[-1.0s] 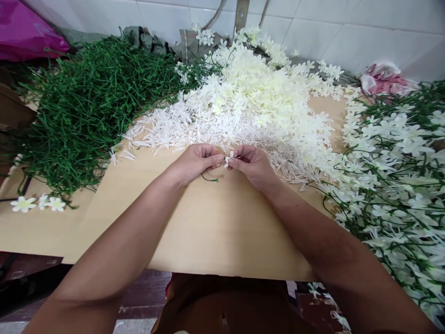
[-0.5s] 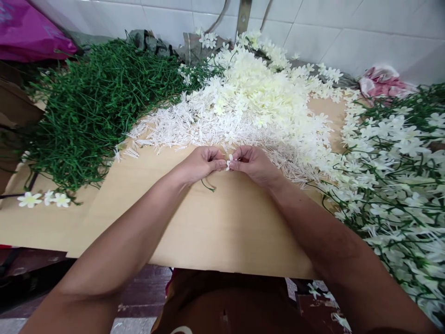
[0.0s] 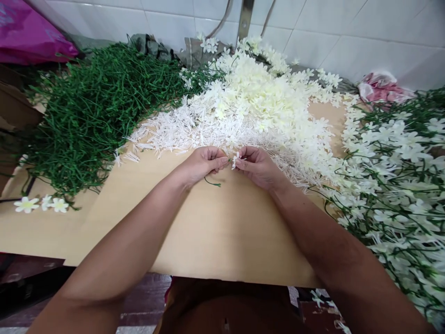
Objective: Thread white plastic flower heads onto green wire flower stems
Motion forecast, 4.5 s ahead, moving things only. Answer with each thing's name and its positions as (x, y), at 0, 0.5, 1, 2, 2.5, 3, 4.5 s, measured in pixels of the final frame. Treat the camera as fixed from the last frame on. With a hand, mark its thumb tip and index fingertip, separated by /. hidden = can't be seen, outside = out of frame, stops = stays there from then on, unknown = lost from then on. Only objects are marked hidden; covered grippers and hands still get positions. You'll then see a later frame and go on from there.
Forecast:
green wire stem: (207, 180) (222, 155) (222, 151) (222, 155) (218, 176) (217, 178) (221, 185)
white plastic flower head: (235, 161) (232, 158) (230, 159) (230, 158) (238, 154) (235, 158) (233, 172)
left hand: (237, 160)/(224, 163) (246, 163)/(230, 157) (233, 157)/(228, 155) (238, 159)/(227, 161) (236, 151)/(226, 165) (239, 153)/(227, 167) (245, 166)/(227, 178)
right hand: (234, 165)/(238, 160) (233, 162)/(237, 158) (229, 160)/(235, 158) (229, 161)/(235, 159) (238, 156)/(242, 155) (235, 160)/(240, 159) (230, 180)/(240, 171)

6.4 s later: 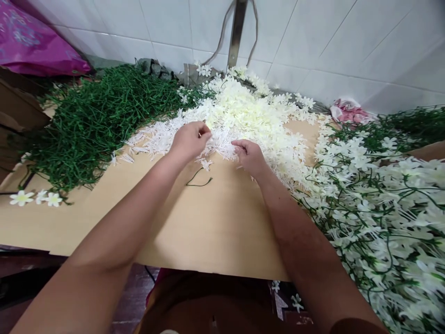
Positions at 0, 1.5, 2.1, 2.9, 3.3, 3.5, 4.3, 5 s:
green wire stem: (191, 182) (191, 182) (191, 182) (191, 182) (213, 176) (209, 162) (208, 181) (208, 182)
white plastic flower head: (206, 164) (206, 164) (206, 164) hidden hidden hidden (223, 186) (225, 185)
white plastic flower head: hidden (213, 158) (211, 157) (213, 163) (221, 167) (223, 164) (226, 165) (220, 167)
left hand: (210, 135)/(209, 138) (216, 156)/(210, 156) (213, 158)/(210, 157) (220, 163)/(212, 165) (212, 181)/(210, 183) (202, 160)/(203, 159) (220, 171)/(219, 175) (222, 168)/(218, 174)
right hand: (232, 148)/(231, 146) (216, 157)/(218, 157) (217, 156)/(216, 157) (215, 160)/(218, 160) (219, 165)/(226, 167) (223, 164)/(227, 166) (225, 164)/(228, 166) (216, 168)/(227, 168)

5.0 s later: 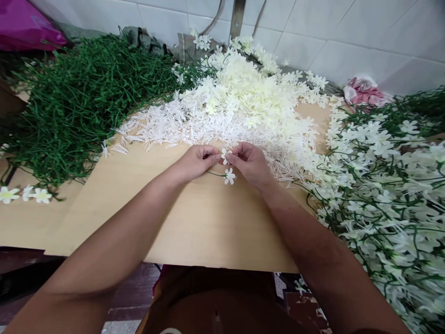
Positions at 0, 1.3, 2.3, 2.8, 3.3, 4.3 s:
white plastic flower head: (229, 176) (222, 186) (235, 181) (237, 181) hidden hidden
white plastic flower head: (225, 156) (221, 169) (225, 167) (229, 164) hidden hidden
left hand: (227, 158)/(222, 164) (226, 169)/(215, 173) (235, 161)/(215, 174) (233, 156)/(224, 172) (231, 160)/(231, 173) (226, 166)/(230, 173)
right hand: (221, 157)/(232, 157) (214, 172)/(227, 168) (222, 170)/(229, 164) (228, 168)/(238, 163) (305, 58)/(288, 72) (148, 108)/(143, 90)

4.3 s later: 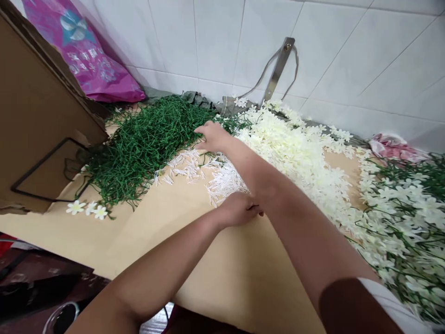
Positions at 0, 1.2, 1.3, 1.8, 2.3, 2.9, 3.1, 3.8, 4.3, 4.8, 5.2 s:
green wire stem: hidden (248, 185) (253, 191) (291, 232) (287, 230) (226, 214) (236, 234) (242, 233) (244, 218) stops
small bunch of green stems: (200, 135) (225, 162) (231, 168) stops
left hand: (260, 208)/(263, 215) (250, 206)/(251, 206) (244, 203)/(245, 201) (282, 223)/(267, 212) (287, 230)/(272, 223) (236, 204)/(229, 196) (246, 219)/(239, 199) (235, 229)/(233, 233) (269, 188)/(269, 187) (290, 179)/(289, 175) (300, 174)/(297, 174)
right hand: (198, 149)/(196, 135) (250, 192)/(246, 178) (251, 191)/(248, 182) (264, 234)/(258, 219) (273, 245)/(253, 238) (285, 222)/(264, 211) (264, 210)/(258, 191) (251, 207)/(248, 206) (286, 216)/(284, 213) (278, 219)/(280, 222) (308, 214)/(309, 216)

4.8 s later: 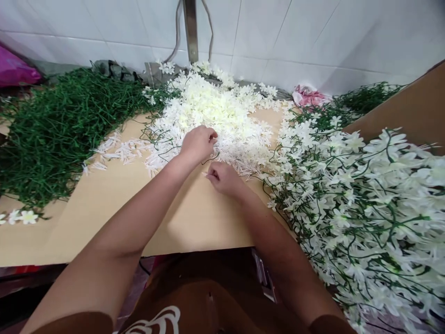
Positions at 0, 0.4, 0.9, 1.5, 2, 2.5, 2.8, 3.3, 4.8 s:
green wire stem: (161, 179) (161, 179) (161, 179) (161, 179) (161, 179) (161, 179) (161, 179) (171, 184) (177, 201)
white plastic flower head: hidden (223, 139) (214, 160) (209, 164) (211, 168) (210, 169) (210, 173) (210, 176) (200, 182)
left hand: (213, 140)/(215, 137) (223, 133)/(224, 135) (211, 157)/(211, 160) (206, 164)/(205, 166) (207, 168)/(209, 169) (208, 169)/(207, 168) (208, 172)/(206, 174) (173, 188)/(172, 184) (200, 185)/(195, 187)
right hand: (209, 175)/(209, 177) (225, 164)/(228, 166) (220, 161)/(222, 165) (214, 166)/(216, 170) (214, 166)/(216, 168) (208, 168)/(215, 169) (205, 173)/(211, 171) (207, 176)/(212, 175) (196, 184)/(202, 183)

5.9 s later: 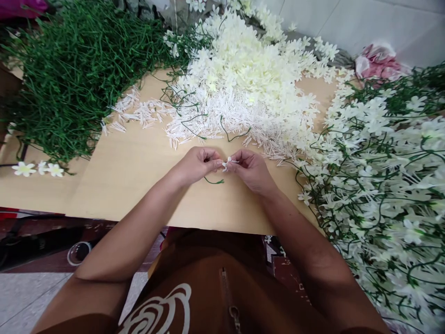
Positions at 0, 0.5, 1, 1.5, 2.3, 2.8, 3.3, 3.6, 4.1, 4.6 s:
green wire stem: (207, 180) (205, 185) (203, 182) (231, 155) (213, 162) (215, 155) (223, 156) stops
white plastic flower head: (227, 164) (224, 172) (222, 168) (243, 151) (233, 166) (233, 154) stops
white plastic stamen: hidden hidden hidden hidden hidden (262, 117) (274, 112) (267, 111) (279, 110) (270, 112)
left hand: (229, 165)/(219, 168) (227, 171)/(219, 172) (225, 167)/(217, 170) (230, 157)/(224, 159) (227, 138)/(221, 143) (222, 138)/(220, 142) (260, 112)/(260, 107) (262, 106)/(261, 108) (236, 94)/(238, 91) (243, 91)/(245, 92)
right hand: (222, 166)/(230, 164) (220, 177)/(230, 171) (217, 173)/(229, 167) (242, 149)/(246, 151) (256, 114)/(254, 113) (261, 117)/(260, 119) (268, 108)/(268, 109) (261, 110)/(264, 114) (274, 104)/(279, 110) (267, 103)/(273, 111)

